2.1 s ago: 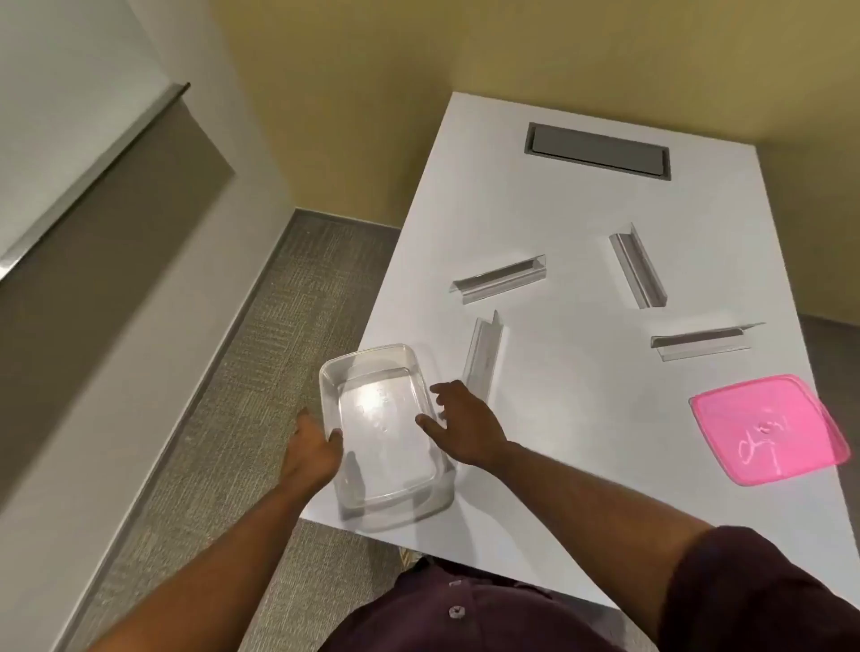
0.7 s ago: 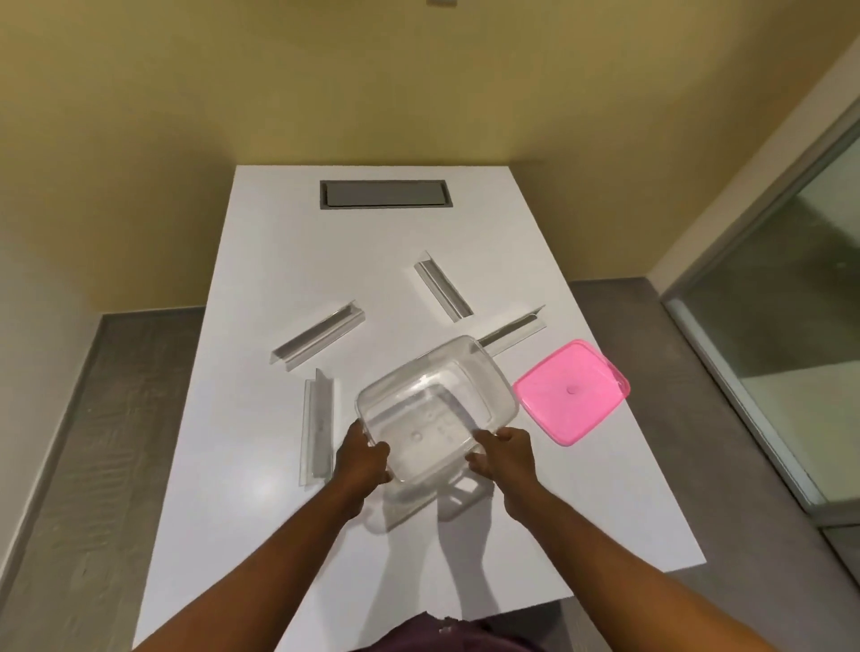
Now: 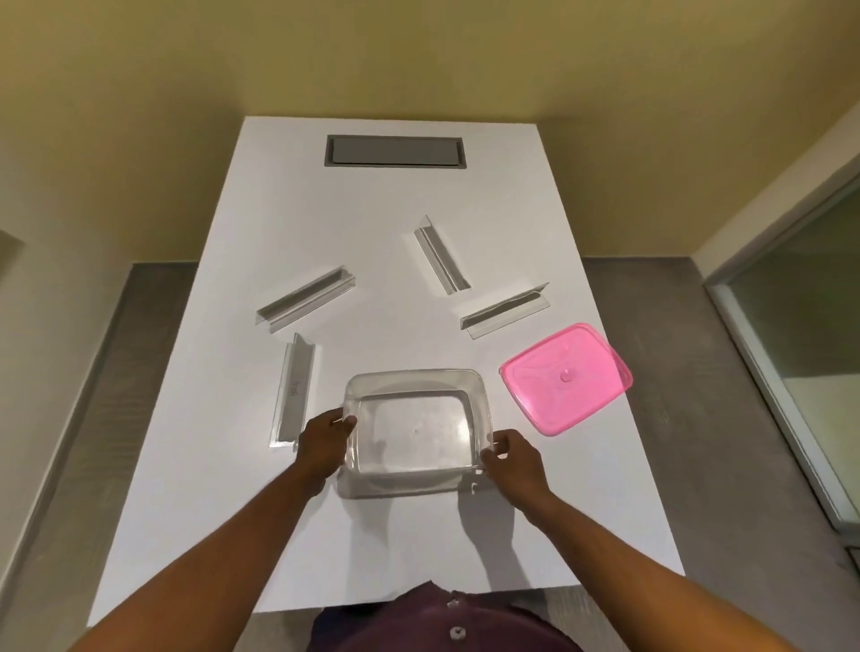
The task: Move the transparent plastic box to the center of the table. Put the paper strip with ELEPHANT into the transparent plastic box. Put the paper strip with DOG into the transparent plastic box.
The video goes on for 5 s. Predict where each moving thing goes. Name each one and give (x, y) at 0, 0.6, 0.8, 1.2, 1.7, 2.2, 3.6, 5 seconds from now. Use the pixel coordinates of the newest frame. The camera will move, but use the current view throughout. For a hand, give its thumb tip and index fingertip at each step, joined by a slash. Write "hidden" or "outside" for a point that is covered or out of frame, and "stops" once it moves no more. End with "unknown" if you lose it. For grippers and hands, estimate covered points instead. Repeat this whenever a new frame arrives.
ELEPHANT paper strip in holder: (505, 309) (505, 309) (505, 309) (505, 309) (505, 302) (504, 287) (413, 457) (410, 466)
left hand: (351, 417)/(359, 413) (346, 382)/(341, 383) (381, 340)/(380, 343) (459, 297)/(456, 311) (473, 292)/(472, 308) (467, 293)/(464, 299) (363, 457)/(369, 448) (290, 423)/(272, 413)
right hand: (486, 454)/(489, 446) (489, 398)/(493, 413) (502, 350)/(505, 359) (536, 280)/(548, 281) (545, 280)/(539, 294) (555, 274)/(553, 277) (472, 451)/(462, 436) (330, 364)/(331, 361)

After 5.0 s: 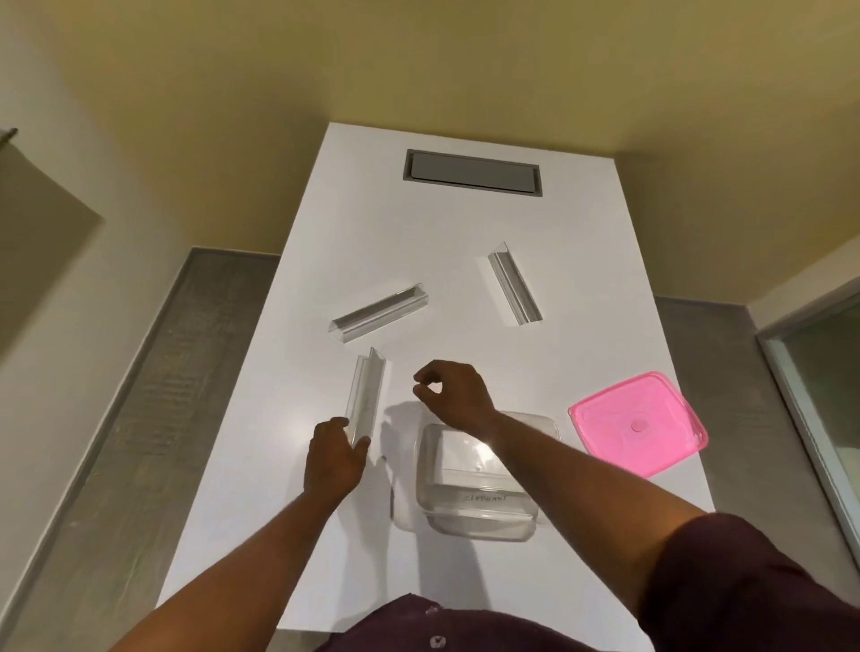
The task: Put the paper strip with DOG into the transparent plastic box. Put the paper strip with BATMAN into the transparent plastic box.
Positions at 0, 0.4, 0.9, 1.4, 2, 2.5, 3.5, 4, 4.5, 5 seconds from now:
DOG paper strip in holder: (364, 399) (366, 404) (379, 362) (441, 387) (483, 476) (477, 496) stops
BATMAN paper strip in holder: (379, 312) (379, 312) (379, 312) (379, 312) (379, 312) (379, 312) (379, 312) (380, 309) (377, 307) (432, 342)
left hand: (366, 440)/(346, 426) (344, 439)/(351, 442) (367, 411)/(378, 411) (382, 381)/(349, 349) (448, 468)/(457, 443) (426, 481)/(441, 471) (354, 375)/(356, 377) (328, 312)/(326, 318) (342, 324)/(331, 315) (387, 348)/(378, 329)
right hand: (418, 388)/(417, 385) (377, 386)/(385, 379) (376, 376)/(383, 387) (468, 415)/(463, 395) (524, 485)/(514, 451) (513, 506)/(500, 473) (510, 365)/(510, 372) (422, 277)/(441, 280) (420, 281)/(415, 285) (479, 338)/(485, 327)

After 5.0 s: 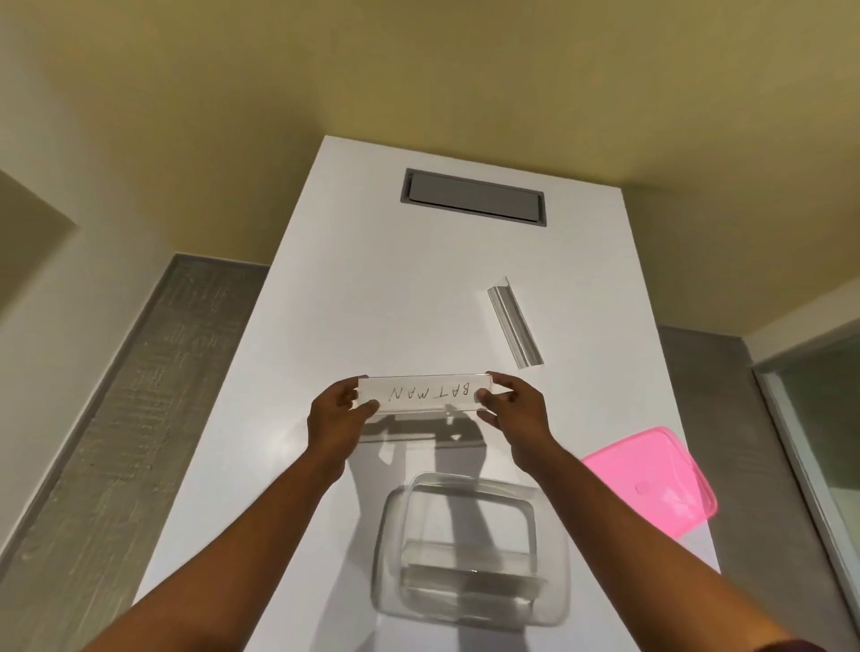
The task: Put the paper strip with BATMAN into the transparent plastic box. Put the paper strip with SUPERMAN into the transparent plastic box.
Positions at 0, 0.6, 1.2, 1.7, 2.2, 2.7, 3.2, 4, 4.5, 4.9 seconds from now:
BATMAN paper strip in holder: (425, 394) (463, 431) (494, 475) (491, 517) (476, 520) stops
SUPERMAN paper strip in holder: (515, 324) (515, 324) (515, 324) (515, 324) (515, 324) (515, 324) (515, 324) (515, 324) (520, 330) (514, 355)
left hand: (375, 406)/(365, 381) (476, 448)/(449, 419) (475, 480)/(489, 434) (444, 521)/(459, 484) (421, 515)/(440, 494) (406, 523)/(433, 501) (446, 494)/(450, 493) (507, 290)/(496, 278) (515, 291)/(504, 278) (499, 315)/(482, 305)
right hand: (477, 396)/(485, 381) (495, 501)/(499, 486) (526, 500)/(513, 450) (538, 539)/(529, 501) (537, 531)/(517, 515) (539, 527)/(516, 515) (515, 493)/(515, 494) (545, 363)/(547, 366) (547, 372)/(542, 373) (538, 403)/(537, 401)

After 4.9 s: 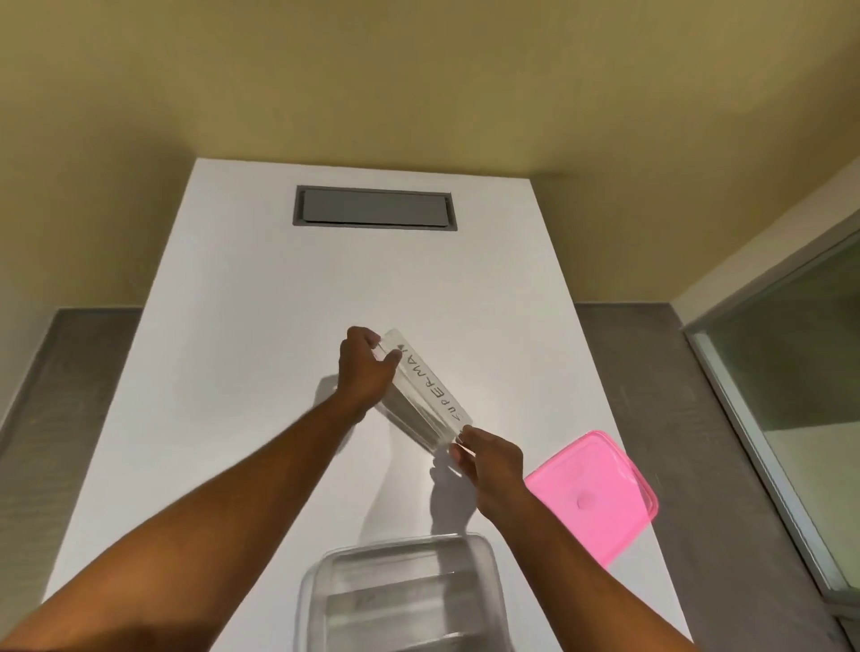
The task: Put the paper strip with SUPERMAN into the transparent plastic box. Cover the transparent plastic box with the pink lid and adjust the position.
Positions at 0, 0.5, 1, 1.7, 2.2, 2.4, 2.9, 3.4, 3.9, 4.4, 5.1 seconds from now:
SUPERMAN paper strip in holder: (425, 390) (390, 473) (403, 491) (405, 609) (402, 605) (401, 603) (396, 604) (406, 613) stops
pink lid: (585, 500) (585, 500) (585, 500) (585, 500) (585, 500) (585, 500) (585, 500) (585, 500) (585, 500) (582, 503) (553, 469)
left hand: (398, 352)/(378, 342) (381, 491)/(329, 438) (377, 562)/(358, 485) (360, 617)/(384, 573) (359, 615)/(369, 590) (343, 607)/(360, 592) (325, 616)/(357, 586) (398, 587)/(409, 587) (548, 545)/(556, 556) (564, 545)/(547, 548) (450, 476)/(470, 492)
right hand: (456, 441)/(453, 441) (405, 576)/(419, 556) (413, 585)/(413, 577) (441, 603)/(433, 569) (444, 597)/(425, 568) (440, 594)/(425, 565) (444, 593)/(423, 563) (482, 580)/(478, 577) (609, 516)/(615, 491) (638, 518)/(643, 496) (682, 477)/(647, 484)

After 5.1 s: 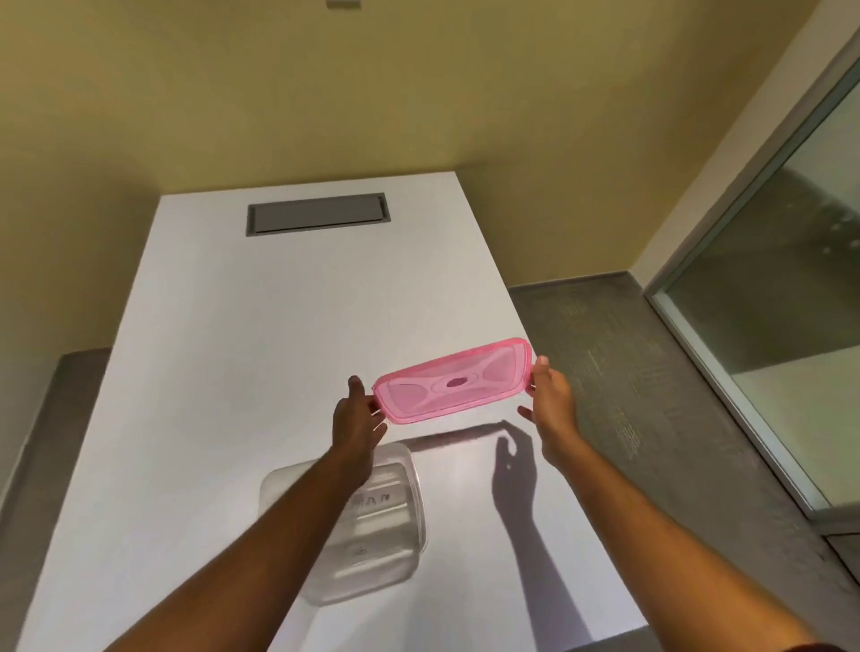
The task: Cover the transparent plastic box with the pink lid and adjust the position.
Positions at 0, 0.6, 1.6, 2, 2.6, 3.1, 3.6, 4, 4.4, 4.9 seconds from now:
pink lid: (454, 380) (327, 455) (335, 509) (333, 512) (329, 513) (327, 514) (336, 508) stops
left hand: (354, 383)/(379, 400) (235, 488)/(229, 447) (255, 551)/(248, 511) (254, 556)/(238, 507) (257, 559)/(239, 509) (251, 562)/(238, 510) (261, 525)/(244, 515) (264, 529)/(259, 560) (267, 541)/(250, 563) (259, 545)/(256, 562)
right hand: (540, 359)/(523, 374) (397, 420)/(411, 405) (376, 502)/(393, 467) (380, 501)/(402, 460) (376, 507)/(400, 460) (376, 509)/(397, 461) (390, 494)/(417, 465) (411, 491)/(420, 500) (411, 514)/(417, 497) (413, 515)/(419, 511)

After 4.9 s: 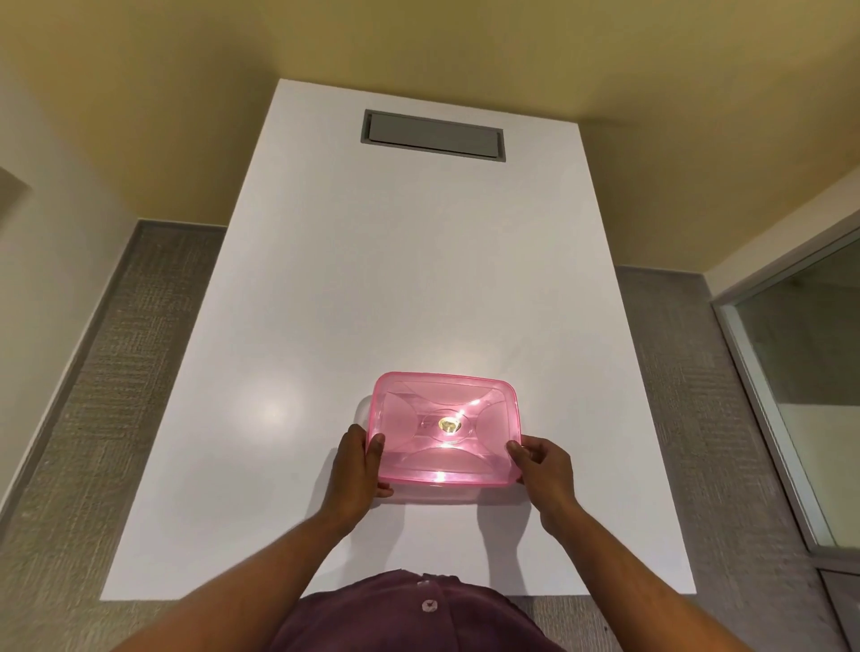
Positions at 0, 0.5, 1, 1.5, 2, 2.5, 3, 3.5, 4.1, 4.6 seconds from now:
transparent plastic box: (442, 436) (442, 436) (442, 436) (442, 436) (442, 436) (442, 436) (445, 435) (445, 410) (436, 290) (435, 252)
pink lid: (445, 428) (446, 427) (445, 428) (444, 429) (446, 429) (447, 429) (446, 430) (446, 404) (437, 287) (436, 252)
left hand: (383, 434)/(376, 448) (381, 434)/(370, 445) (364, 411)/(371, 435) (367, 413)/(374, 440) (384, 363)/(377, 393) (382, 364)/(378, 391) (367, 394)/(380, 422) (370, 391)/(381, 393) (373, 274)/(384, 283) (378, 243)/(388, 249)
right hand: (509, 447)/(512, 445) (511, 441)/(518, 445) (528, 422)/(512, 453) (527, 424)/(516, 440) (515, 371)/(512, 410) (513, 370)/(509, 411) (527, 398)/(508, 426) (516, 400)/(497, 409) (498, 289)/(485, 297) (494, 250)/(482, 258)

